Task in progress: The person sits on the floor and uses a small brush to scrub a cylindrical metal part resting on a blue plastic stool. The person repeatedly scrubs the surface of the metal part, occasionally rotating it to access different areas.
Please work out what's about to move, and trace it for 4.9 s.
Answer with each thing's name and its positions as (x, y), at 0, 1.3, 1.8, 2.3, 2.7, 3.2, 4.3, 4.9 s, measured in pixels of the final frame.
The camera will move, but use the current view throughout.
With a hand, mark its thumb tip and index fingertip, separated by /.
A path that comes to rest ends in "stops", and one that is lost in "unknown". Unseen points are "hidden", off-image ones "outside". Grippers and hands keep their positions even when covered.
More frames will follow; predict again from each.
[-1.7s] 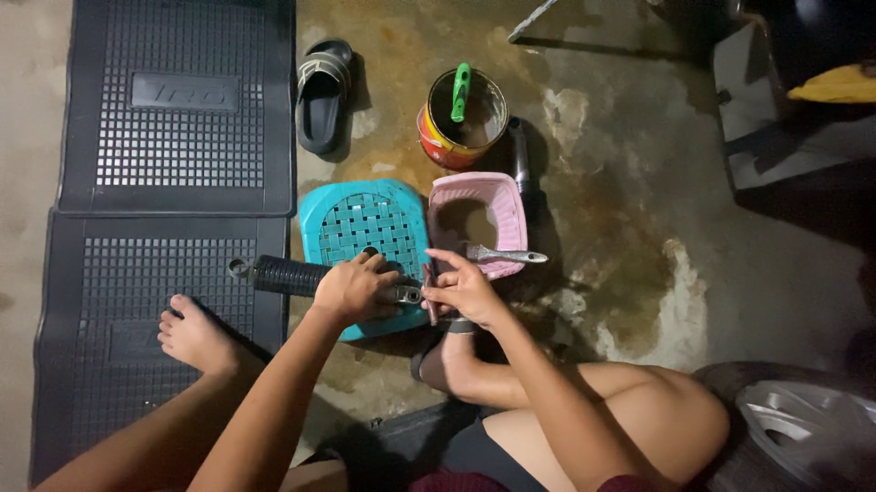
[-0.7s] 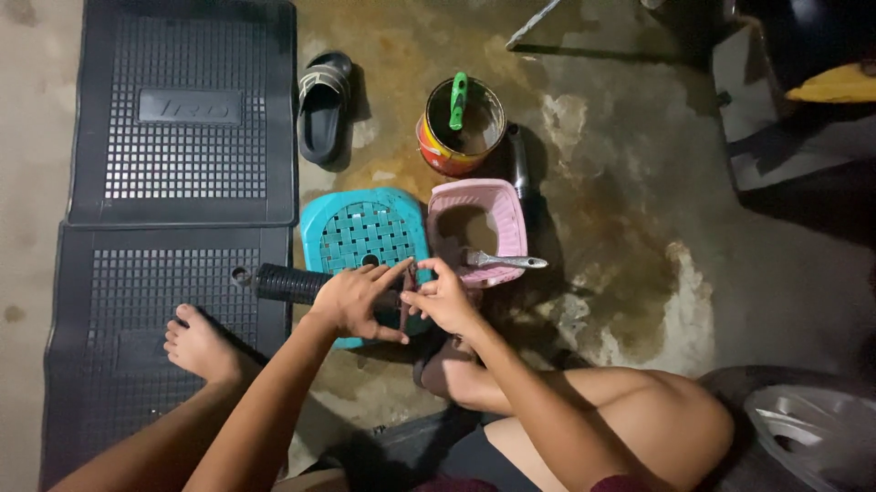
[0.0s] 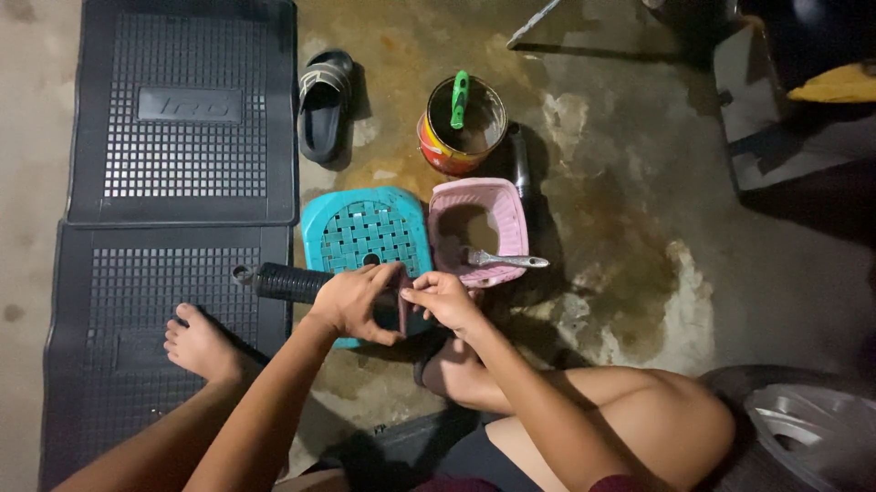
thin reddish-brown scrubbing tool: (402, 301) (407, 298) (408, 299) (410, 303) (431, 302) (421, 303) (414, 307) (406, 331)
left hand: (398, 345)/(401, 266) (406, 346)/(408, 258) (403, 344)/(409, 277) (403, 344)/(407, 283) (393, 322)/(393, 293) (395, 324)/(396, 294) (394, 307)/(393, 300) (397, 327)/(394, 304)
right hand: (405, 293)/(413, 288) (401, 306)/(409, 256) (395, 316)/(410, 265) (404, 341)/(417, 272) (422, 341)/(431, 273) (409, 337)/(425, 272) (401, 342)/(423, 277) (388, 369)/(408, 304)

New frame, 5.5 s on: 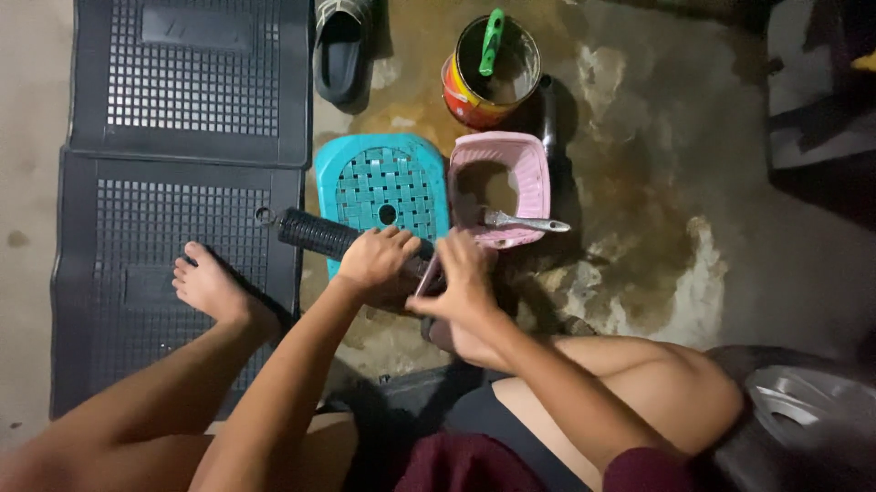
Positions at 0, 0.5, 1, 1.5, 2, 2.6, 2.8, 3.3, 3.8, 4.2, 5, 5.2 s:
thin reddish-brown scrubbing tool: (428, 273) (431, 292) (434, 292) (443, 272) (436, 283) (455, 269) (440, 277) (441, 276) (434, 285) (435, 284) (453, 260) (442, 274)
left hand: (416, 272)/(410, 249) (422, 272)/(411, 254) (425, 266)/(407, 253) (419, 266)/(408, 253) (418, 267)/(405, 259) (422, 261)/(409, 253) (422, 259)/(410, 251) (426, 255)/(413, 249) (423, 250)/(410, 243) stops
right hand: (410, 312)/(436, 248) (416, 322)/(437, 256) (425, 325)/(439, 256) (424, 304)/(456, 239) (421, 321)/(447, 253) (436, 301)/(470, 238) (419, 311)/(451, 244) (420, 311)/(453, 244) (418, 322)/(441, 251) (424, 319)/(446, 245) (429, 303)/(457, 234) (427, 311)/(450, 239)

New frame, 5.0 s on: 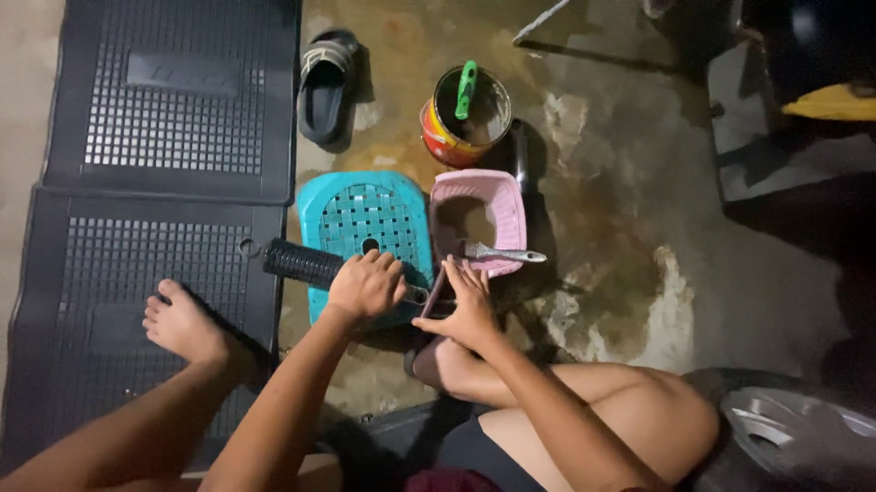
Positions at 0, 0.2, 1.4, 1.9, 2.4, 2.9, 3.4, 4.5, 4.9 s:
thin reddish-brown scrubbing tool: (434, 292) (424, 307) (427, 296) (426, 295) (428, 292) (428, 295) (428, 302) (426, 304) (414, 296)
left hand: (403, 281)/(392, 277) (403, 280)/(392, 276) (403, 279)/(391, 275) (404, 276)/(392, 274) (402, 274)/(390, 274) (404, 274)/(392, 270) (391, 302)/(400, 254) (385, 302)/(396, 272) (383, 303)/(395, 272)
right hand: (411, 337)/(437, 267) (410, 345)/(431, 272) (409, 333)/(438, 263) (408, 332)/(438, 259) (410, 328)/(440, 255) (412, 328)/(440, 258) (414, 339)/(438, 266) (407, 330)/(429, 266) (400, 332)/(420, 260)

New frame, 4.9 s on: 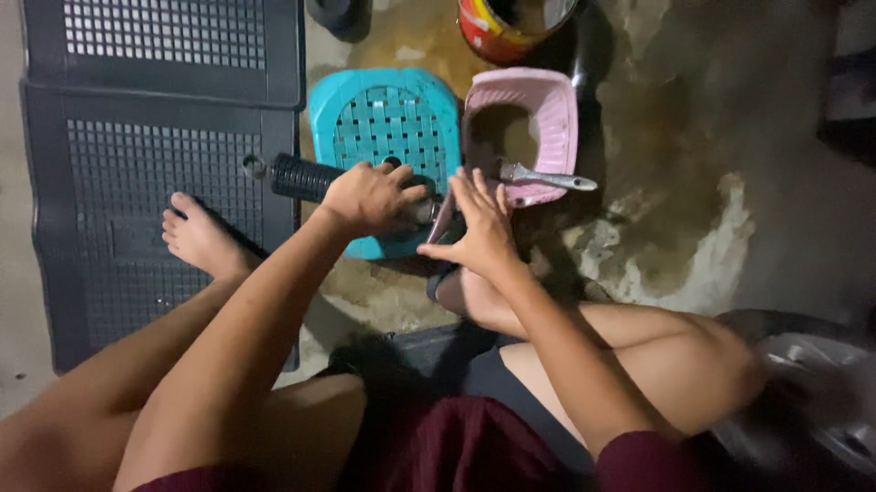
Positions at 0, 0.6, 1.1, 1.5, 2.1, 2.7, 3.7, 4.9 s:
shock absorber with black coil spring: (345, 187) (344, 182) (349, 179) (353, 180) (351, 181) (351, 181) (343, 187) (365, 207)
thin reddish-brown scrubbing tool: (441, 219) (441, 219) (445, 221) (476, 199) (470, 198) (455, 217) (439, 226) (499, 195)
right hand: (424, 256)/(450, 178) (424, 255)/(450, 180) (429, 258)/(454, 180) (444, 240)/(481, 162) (447, 232)/(487, 154) (434, 255)/(470, 178) (423, 263)/(440, 184) (497, 192)/(500, 178)

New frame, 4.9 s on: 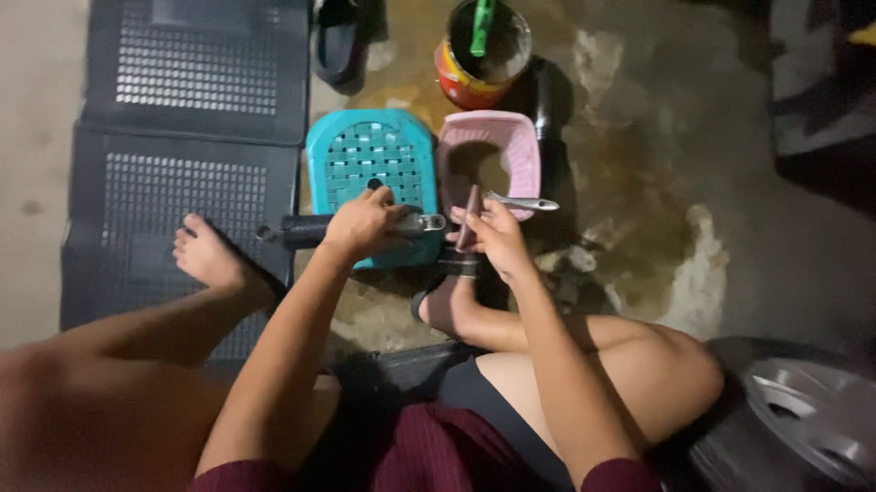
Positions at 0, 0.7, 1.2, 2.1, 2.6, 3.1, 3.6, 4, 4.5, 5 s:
shock absorber with black coil spring: (350, 228) (346, 230) (346, 228) (346, 234) (354, 237) (353, 248) stops
thin reddish-brown scrubbing tool: (469, 217) (444, 215) (434, 222) (438, 217) (456, 216) (437, 223) (440, 224) (444, 211) (437, 213) (435, 215)
left hand: (396, 233)/(401, 216) (409, 236)/(402, 213) (401, 238)/(403, 215) (404, 241)/(401, 218) (405, 246)/(405, 215) (397, 246)/(401, 225) (402, 244)/(411, 215) (398, 245)/(410, 216) (400, 246)/(411, 218) (397, 254)/(412, 218)
right hand: (467, 214)/(471, 203) (443, 221)/(446, 204) (427, 233)/(428, 215) (427, 228)/(427, 210) (449, 225)/(452, 208) (423, 235)/(421, 215) (432, 232)/(428, 214) (440, 225)/(438, 207) (435, 224)/(434, 207) (432, 227)/(430, 211)

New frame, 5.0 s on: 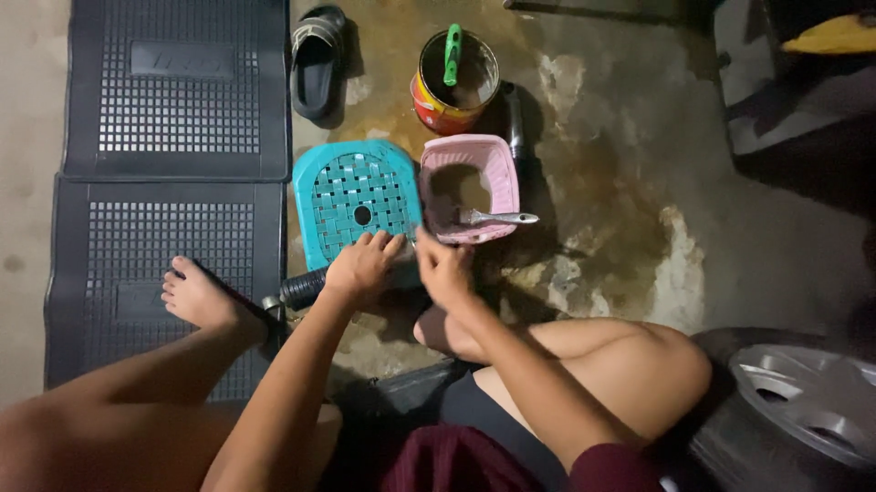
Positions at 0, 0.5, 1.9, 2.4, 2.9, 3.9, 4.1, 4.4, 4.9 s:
shock absorber with black coil spring: (342, 273) (343, 274) (360, 275) stops
thin reddish-brown scrubbing tool: (422, 236) (426, 239) (439, 239) (431, 242) (432, 239) (433, 237) (430, 238) (438, 232) (441, 228)
left hand: (387, 277)/(399, 241) (390, 274)/(403, 241) (399, 271)/(401, 238) stops
right hand: (420, 248)/(417, 233) (421, 247)/(418, 229) (442, 248)/(437, 232) (430, 255)/(424, 238) (430, 254)/(426, 238) (432, 249)/(427, 233) (429, 253)/(423, 237) (437, 242)/(431, 225) (439, 242)/(435, 225)

